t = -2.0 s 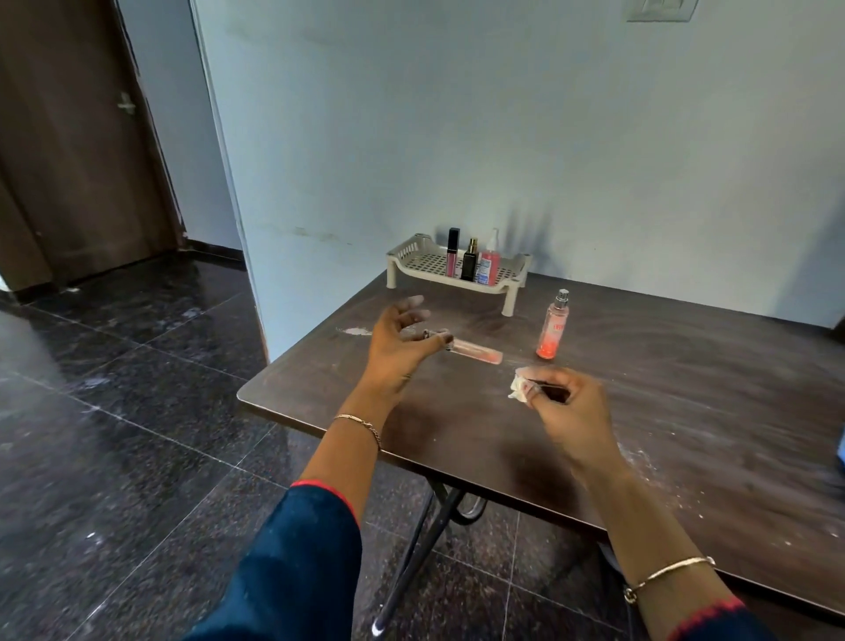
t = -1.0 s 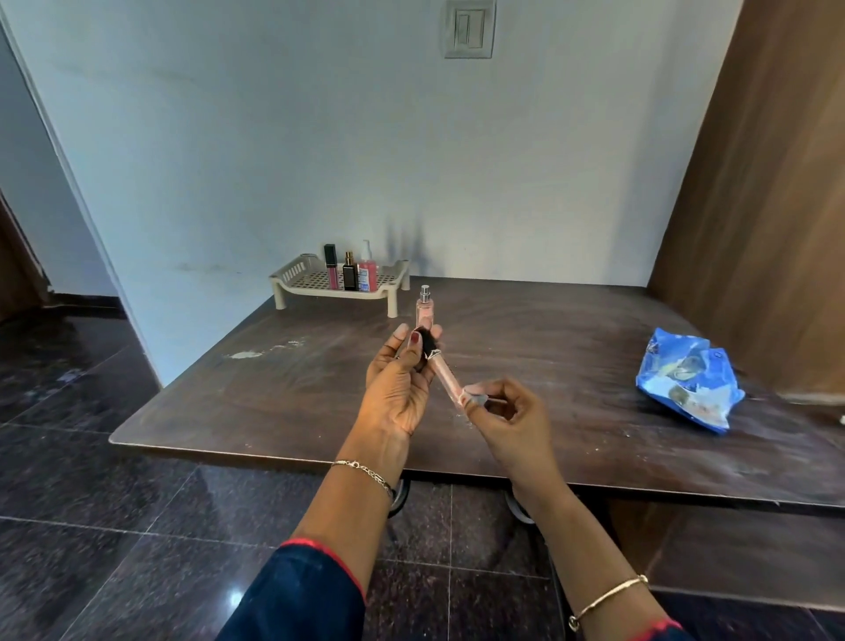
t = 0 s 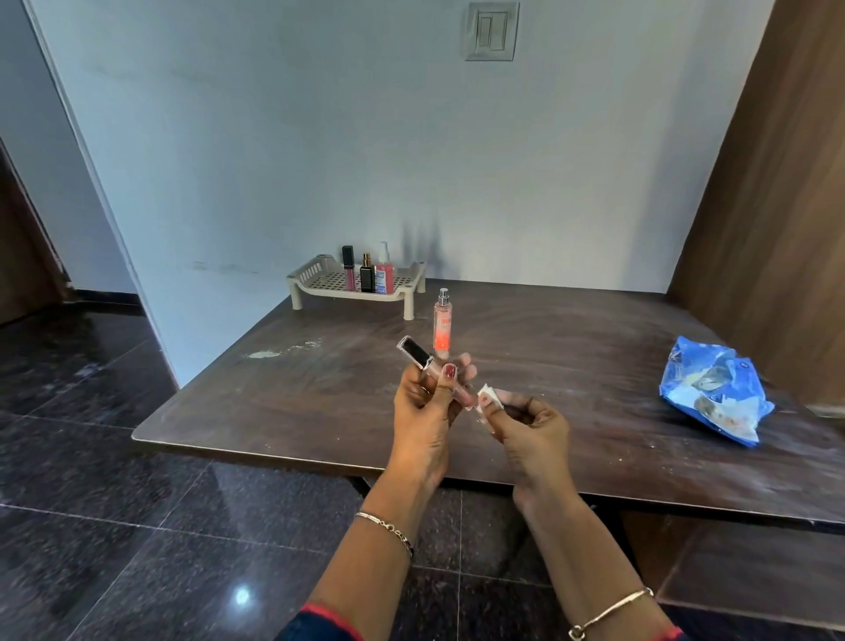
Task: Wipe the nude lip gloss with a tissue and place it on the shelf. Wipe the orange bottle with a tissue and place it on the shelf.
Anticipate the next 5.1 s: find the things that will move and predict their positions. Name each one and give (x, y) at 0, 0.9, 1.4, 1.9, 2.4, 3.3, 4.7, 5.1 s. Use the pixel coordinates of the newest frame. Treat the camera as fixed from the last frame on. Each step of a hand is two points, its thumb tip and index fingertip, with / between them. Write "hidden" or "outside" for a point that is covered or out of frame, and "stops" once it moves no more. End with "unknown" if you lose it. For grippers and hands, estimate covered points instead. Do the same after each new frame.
nude lip gloss with dark cap: (434, 369) (431, 378) (355, 360) (308, 272) (328, 260) hidden (338, 267) (338, 267)
orange spray bottle: (442, 325) (442, 325) (442, 325) (442, 325) (442, 325) (442, 325) (478, 398) (487, 409)
small white tissue: (488, 398) (444, 343) (387, 355) (364, 358) (364, 357) (370, 352) (468, 374) (474, 382)
left hand: (458, 370)/(452, 361) (442, 373)/(444, 368) (365, 357)/(364, 356) (316, 267)/(305, 266) (334, 256)/(325, 255) (370, 253)/(358, 235) (474, 341)/(464, 341) (488, 352)/(474, 353)
right hand: (482, 395)/(491, 392) (459, 354)/(443, 339) (395, 352)/(390, 345) (372, 350)/(366, 349) (368, 351)/(368, 348) (383, 343)/(367, 340) (489, 394)/(475, 374) (493, 390)/(478, 379)

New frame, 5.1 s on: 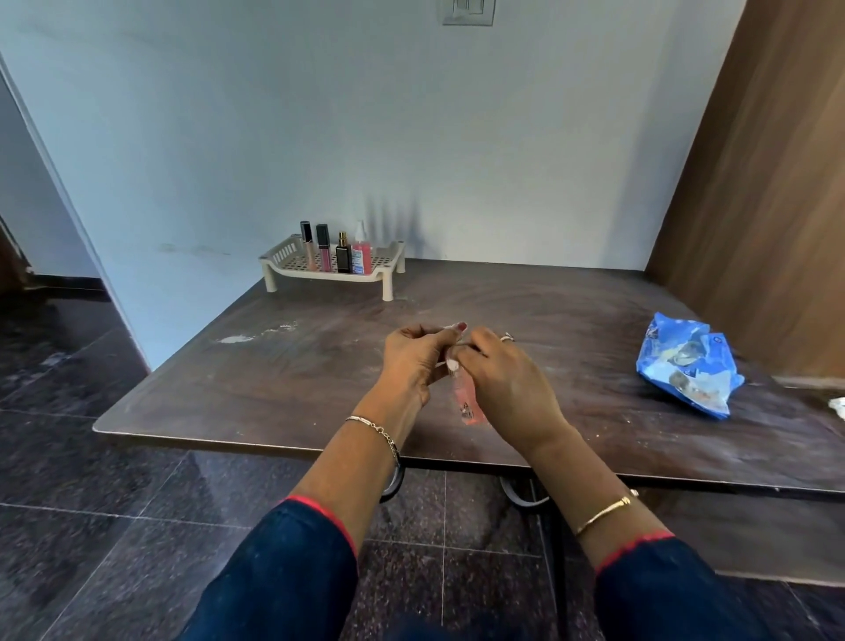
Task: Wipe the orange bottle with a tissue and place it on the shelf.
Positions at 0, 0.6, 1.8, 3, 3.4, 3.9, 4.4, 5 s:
orange spray bottle: (466, 390) (457, 384) (463, 359) (452, 370) (453, 368) (439, 369) stops
small white tissue: (453, 363) (445, 357) (461, 363) (465, 359) (456, 361) (452, 402) (444, 385) (447, 398)
left hand: (467, 332)/(453, 334) (459, 329)/(444, 331) (464, 327)/(449, 333) (449, 316)/(459, 312) (458, 312)/(462, 318) (430, 314)/(449, 323) (425, 309)/(439, 320) (430, 314)/(448, 323)
right hand: (472, 371)/(457, 360) (462, 364)/(450, 353) (479, 393)/(464, 370) (478, 361)/(459, 346) (476, 366)/(462, 358) (474, 404)/(454, 397) (466, 382)/(447, 386) (471, 396)/(449, 398)

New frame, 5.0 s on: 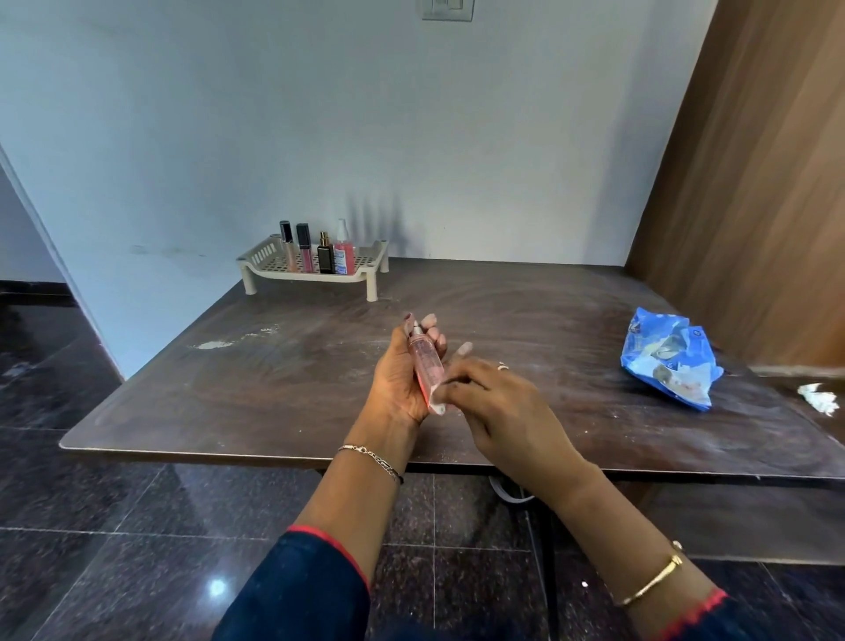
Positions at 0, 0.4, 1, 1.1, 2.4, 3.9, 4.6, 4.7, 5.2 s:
orange spray bottle: (428, 366) (446, 376) (437, 376) (443, 380) (418, 364) (411, 331) (422, 351) (416, 346) (321, 322)
small white tissue: (437, 400) (440, 334) (443, 392) (441, 364) (417, 384) (443, 376) (412, 333) (406, 338) (373, 351)
left hand: (417, 314)/(435, 324) (438, 314)/(469, 323) (429, 317)/(440, 333) (441, 318)/(452, 334) (414, 303)/(434, 313) (439, 327)/(430, 315) (437, 367)/(437, 348) (432, 368)/(436, 347) (334, 323)/(329, 336)
right hand: (461, 397)/(438, 400) (464, 337)/(445, 326) (466, 395)/(446, 384) (463, 371)/(445, 361) (438, 392)/(421, 382) (427, 390)/(426, 381) (427, 342)/(418, 327) (423, 355)/(409, 345) (383, 349)/(382, 339)

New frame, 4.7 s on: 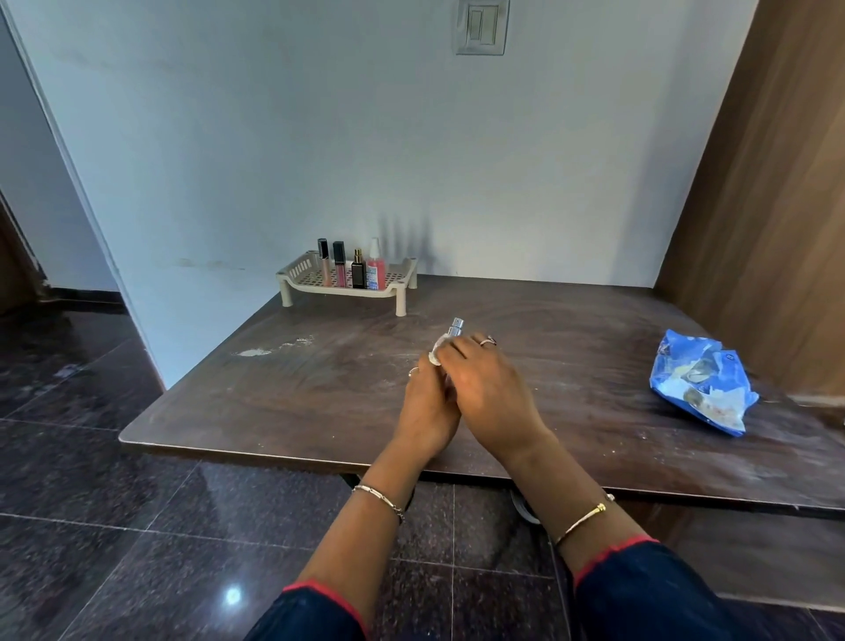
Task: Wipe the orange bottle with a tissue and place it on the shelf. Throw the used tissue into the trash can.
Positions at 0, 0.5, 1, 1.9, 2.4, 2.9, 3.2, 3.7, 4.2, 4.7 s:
orange spray bottle: (446, 359) (358, 334) (288, 257) (303, 256) (306, 261) (304, 255) (305, 262) (305, 262) hidden hidden
small white tissue: (437, 352) (404, 364) (370, 320) (357, 314) (360, 314) (364, 294) (386, 279) (591, 341) outside outside
left hand: (461, 382)/(465, 362) (368, 335)/(363, 348) (299, 258)/(286, 256) (313, 253)/(299, 258) (316, 263)/(298, 260) (330, 266)/(306, 249) (378, 266)/(368, 262) (581, 360)/(581, 343) outside (829, 608)/(829, 603)
right hand: (453, 369)/(440, 358) (414, 362)/(413, 352) (371, 320)/(362, 310) (356, 314)/(351, 304) (360, 315)/(353, 305) (364, 291)/(360, 284) (394, 277)/(396, 271) (599, 336)/(599, 339) outside outside

